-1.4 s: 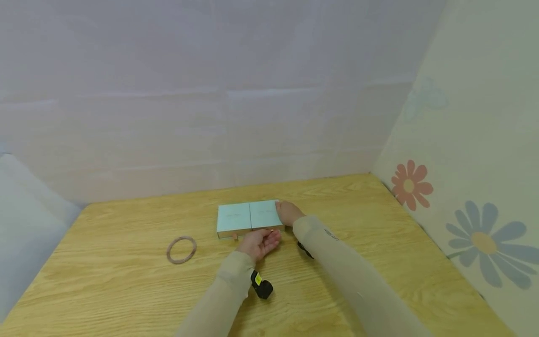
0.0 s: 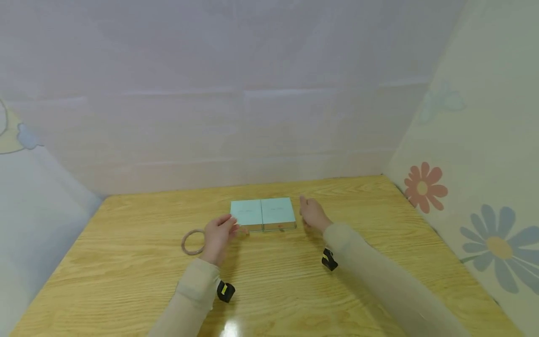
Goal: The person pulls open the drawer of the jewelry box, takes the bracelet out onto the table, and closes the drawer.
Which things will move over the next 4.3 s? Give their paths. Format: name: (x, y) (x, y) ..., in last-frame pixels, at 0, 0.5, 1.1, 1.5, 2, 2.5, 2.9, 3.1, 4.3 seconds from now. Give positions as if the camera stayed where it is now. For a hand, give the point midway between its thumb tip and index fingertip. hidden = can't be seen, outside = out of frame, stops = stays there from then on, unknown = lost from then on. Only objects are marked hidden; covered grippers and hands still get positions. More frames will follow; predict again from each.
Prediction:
right hand: (306, 206) (290, 218) (266, 233) (261, 237) (257, 240) (252, 237) (250, 234) stops

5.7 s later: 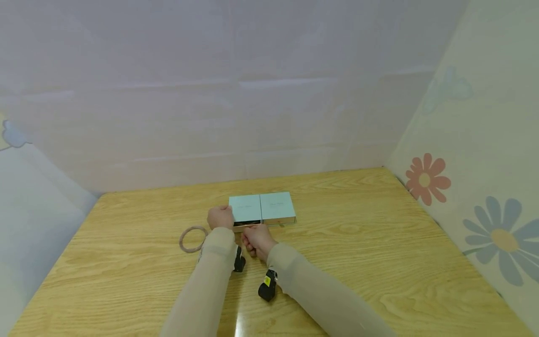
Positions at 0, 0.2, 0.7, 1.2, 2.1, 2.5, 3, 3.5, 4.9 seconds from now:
right hand: (249, 237) (249, 238) (249, 241) (249, 243) (249, 246) (249, 247) (249, 249) stops

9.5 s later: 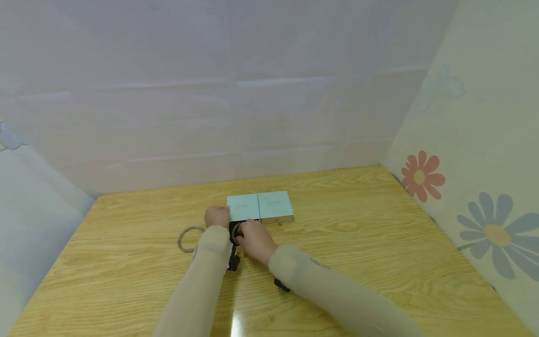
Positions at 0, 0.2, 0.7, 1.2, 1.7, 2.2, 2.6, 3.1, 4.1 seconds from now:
pale pink bangle bracelet: (238, 231) (238, 231) (237, 231) (237, 231) (237, 229) (241, 225) (244, 221) (248, 222) (254, 223)
right hand: (244, 242) (243, 242) (241, 244) (243, 241) (245, 240) (245, 232) (248, 227) (249, 222) (260, 214)

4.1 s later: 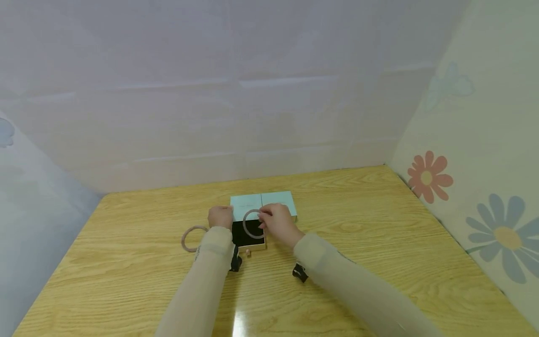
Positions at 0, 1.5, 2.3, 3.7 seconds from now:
pale pink bangle bracelet: (256, 224) (271, 223) (279, 225) (293, 225)
right hand: (263, 215) (281, 214) (289, 217) (305, 217)

